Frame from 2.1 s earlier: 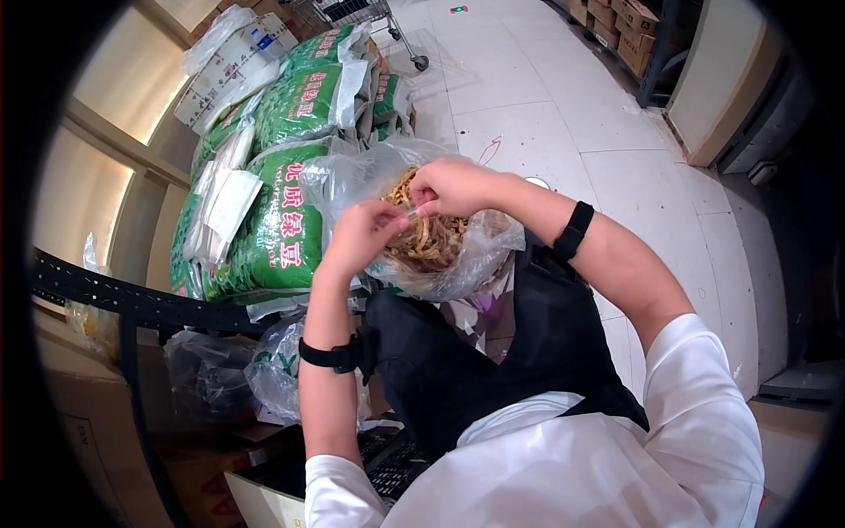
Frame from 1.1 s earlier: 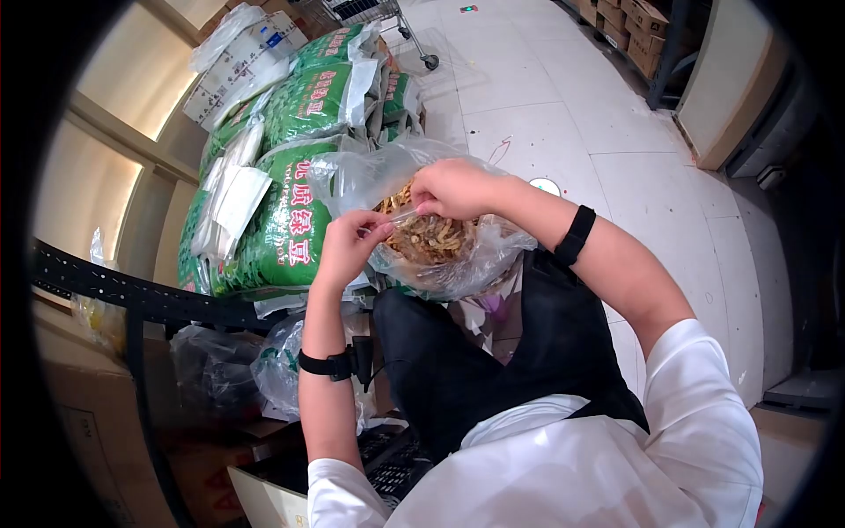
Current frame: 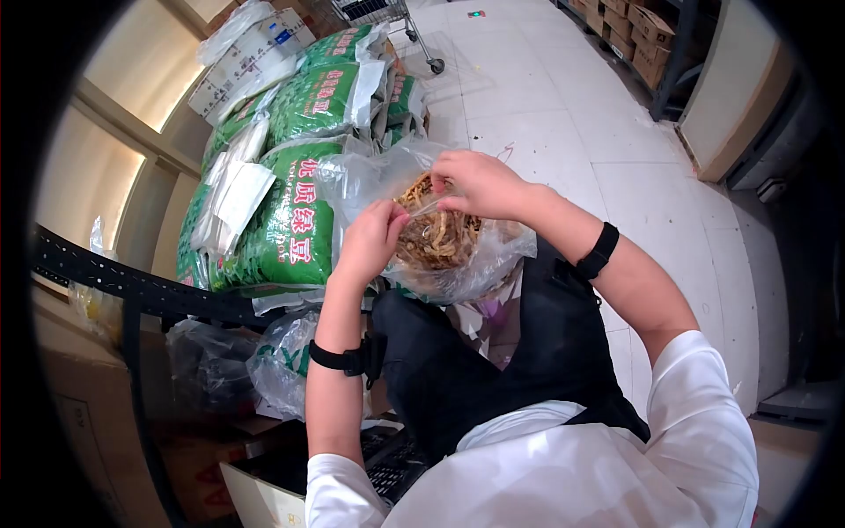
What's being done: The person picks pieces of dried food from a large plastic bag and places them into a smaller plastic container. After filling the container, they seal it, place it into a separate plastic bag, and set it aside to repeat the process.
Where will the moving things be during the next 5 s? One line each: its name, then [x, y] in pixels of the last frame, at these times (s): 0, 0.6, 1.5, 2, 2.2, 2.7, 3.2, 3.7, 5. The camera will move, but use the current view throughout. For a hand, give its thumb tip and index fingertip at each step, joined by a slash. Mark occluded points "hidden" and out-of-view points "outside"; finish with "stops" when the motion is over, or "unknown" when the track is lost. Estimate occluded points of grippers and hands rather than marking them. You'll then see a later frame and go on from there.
small clear pouch filled with dried food: [433, 235] [430, 244] [433, 246] [433, 246] [434, 246] [436, 251] [443, 255] [435, 249] [431, 230]
left hand: [404, 214]/[396, 212] [402, 228]/[406, 210] [411, 222]/[405, 218] [417, 224]/[413, 220] [417, 225]/[418, 220] [431, 226]/[426, 223] [437, 231]/[433, 226] [429, 218]/[425, 215] [417, 199]/[414, 189]
right hand: [443, 205]/[444, 184] [448, 211]/[429, 208] [443, 216]/[439, 207] [441, 216]/[441, 205] [455, 212]/[449, 203] [467, 220]/[462, 204] [477, 216]/[477, 212] [457, 210]/[454, 198] [440, 234]/[432, 200]

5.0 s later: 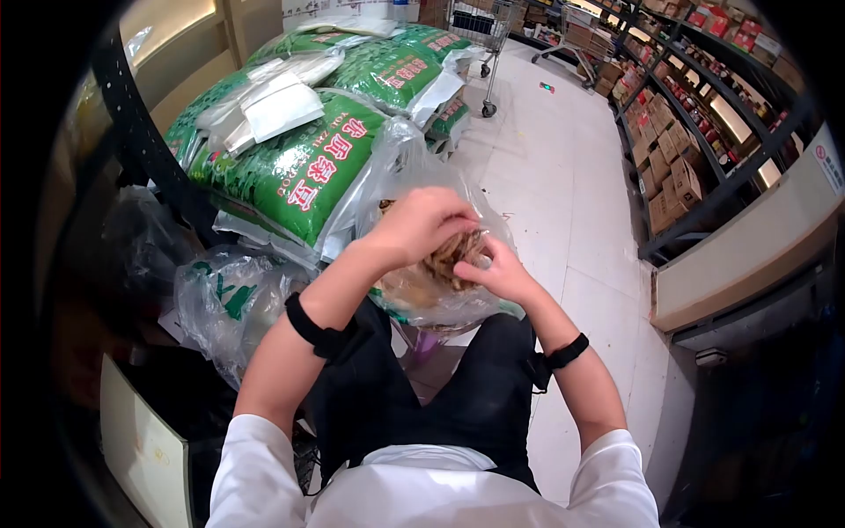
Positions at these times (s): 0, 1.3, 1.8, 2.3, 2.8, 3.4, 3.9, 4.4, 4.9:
small clear pouch filled with dried food: [453, 253] [307, 263] [160, 321] [174, 383] [237, 403] [234, 385] [215, 324] [201, 339] [209, 293]
clear plastic bag with green print: [235, 306] [235, 306] [235, 306] [235, 306] [235, 306] [235, 306] [224, 291] [229, 301] [221, 286]
left hand: [465, 223]/[466, 213] [325, 287]/[310, 248] [161, 335]/[169, 319] [183, 377]/[174, 382] [244, 396]/[230, 408] [236, 374]/[228, 397] [203, 305]/[208, 312] [198, 322]/[184, 335] [205, 280]/[212, 285]
right hand: [457, 262]/[461, 229] [469, 263]/[464, 253] [444, 310]/[447, 293] [429, 309]/[431, 291] [434, 319]/[434, 302] [435, 322]/[436, 306] [436, 324]/[439, 308] stops

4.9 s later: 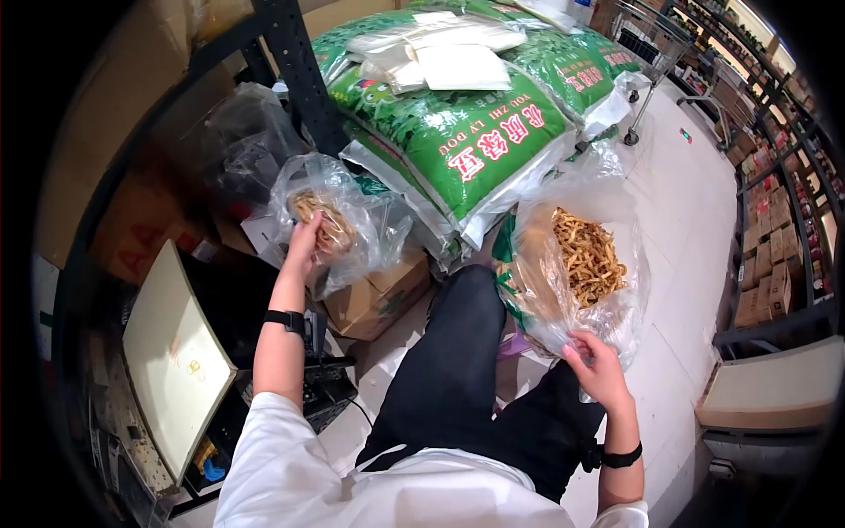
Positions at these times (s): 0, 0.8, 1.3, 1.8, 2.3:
small clear pouch filled with dried food: [321, 222] [351, 244] [335, 253] [329, 244] [340, 229]
clear plastic bag with green print: [337, 219] [352, 236] [349, 237] [348, 231] [433, 177]
left hand: [319, 206]/[324, 214] [344, 233]/[344, 230] [363, 254]/[355, 256] [363, 246]/[355, 239] [455, 201]/[445, 198]
right hand: [565, 348]/[571, 333] [564, 355]/[559, 341] [585, 355]/[592, 345] [579, 364]/[582, 352] [612, 361]/[609, 354]

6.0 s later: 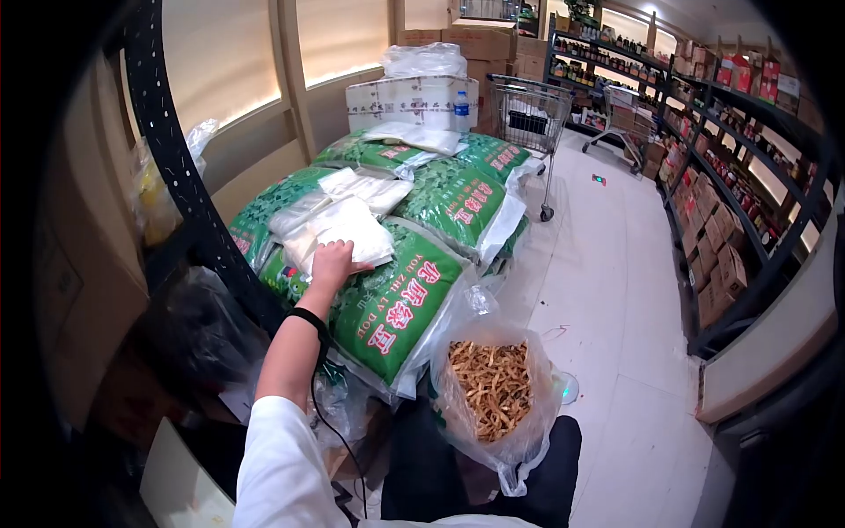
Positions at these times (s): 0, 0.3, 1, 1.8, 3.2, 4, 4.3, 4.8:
small empty clear pouch: hidden [353, 238] [365, 248] [519, 494] [538, 462] [505, 428] [511, 386] [549, 410]

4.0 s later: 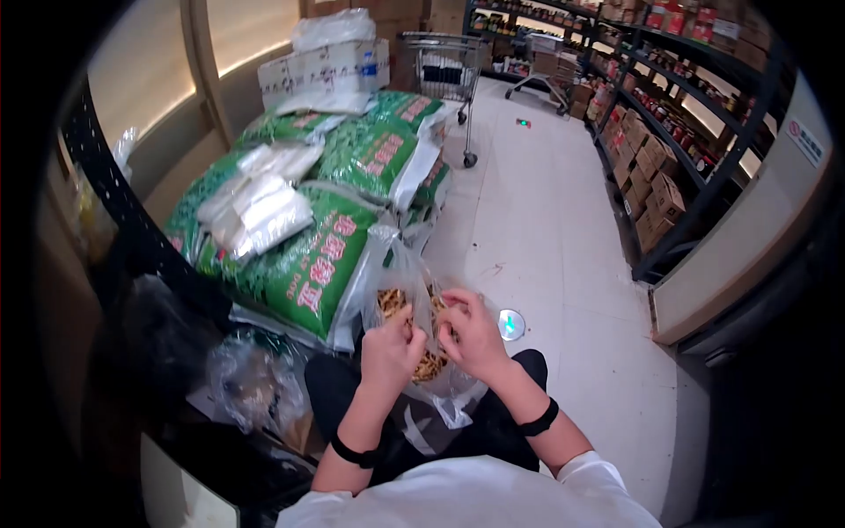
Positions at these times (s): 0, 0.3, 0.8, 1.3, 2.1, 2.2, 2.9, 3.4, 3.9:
small empty clear pouch: [429, 356] [425, 312] [475, 335] [499, 332] [470, 327] [469, 330] [479, 341] [468, 340] [452, 342]
left hand: [417, 326]/[412, 307] [459, 338]/[465, 307] [399, 301]/[394, 293] [422, 307]/[431, 306] [407, 309]/[405, 303] [407, 313]/[404, 310] [416, 339]/[409, 337] [394, 327]/[392, 328] [380, 327]/[382, 329]
right hand: [442, 327]/[441, 316] [449, 335]/[433, 305] [479, 338]/[490, 301] [496, 365]/[510, 286] [504, 362]/[518, 293] [504, 363]/[517, 295] [517, 372]/[513, 310] [518, 379]/[516, 307] [505, 377]/[507, 299]

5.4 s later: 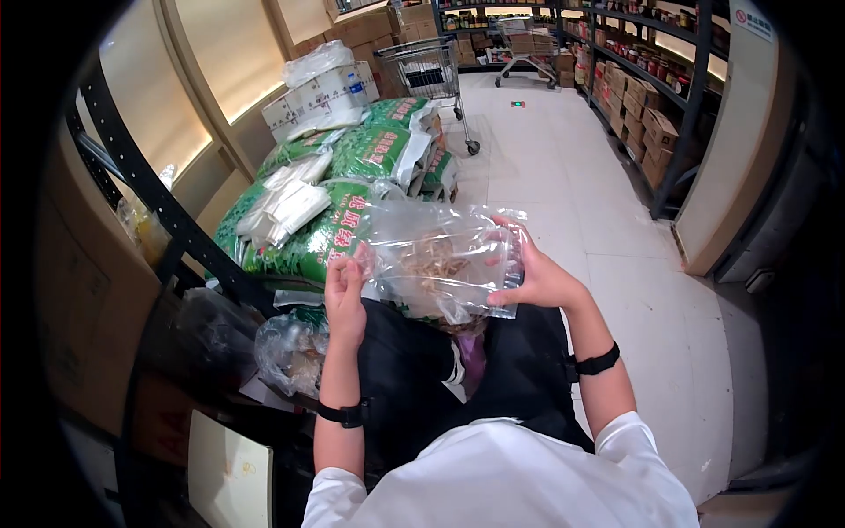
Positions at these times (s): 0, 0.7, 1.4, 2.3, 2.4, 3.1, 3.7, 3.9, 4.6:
small empty clear pouch: [440, 257] [415, 233] [438, 228] [378, 232] [373, 234] [412, 244] [426, 250] stops
large plastic bag of dried food strips: [438, 267] [438, 267] [438, 267] [410, 254] [409, 257] [448, 263] [437, 251] stops
left hand: [349, 262]/[356, 261] [354, 235]/[356, 241] [457, 272]/[421, 193] [402, 233]/[355, 216] [394, 233]/[343, 220] [421, 262]/[396, 214] [434, 266]/[410, 219] [437, 269]/[412, 222] [444, 263]/[412, 217]
right hand: [491, 301]/[495, 212] [466, 250]/[452, 192] [464, 239]/[442, 203] [406, 210]/[407, 207] [408, 209]/[412, 209] [457, 269]/[444, 237] [453, 231]/[456, 228] [456, 212]/[459, 211] [444, 238]/[440, 229]

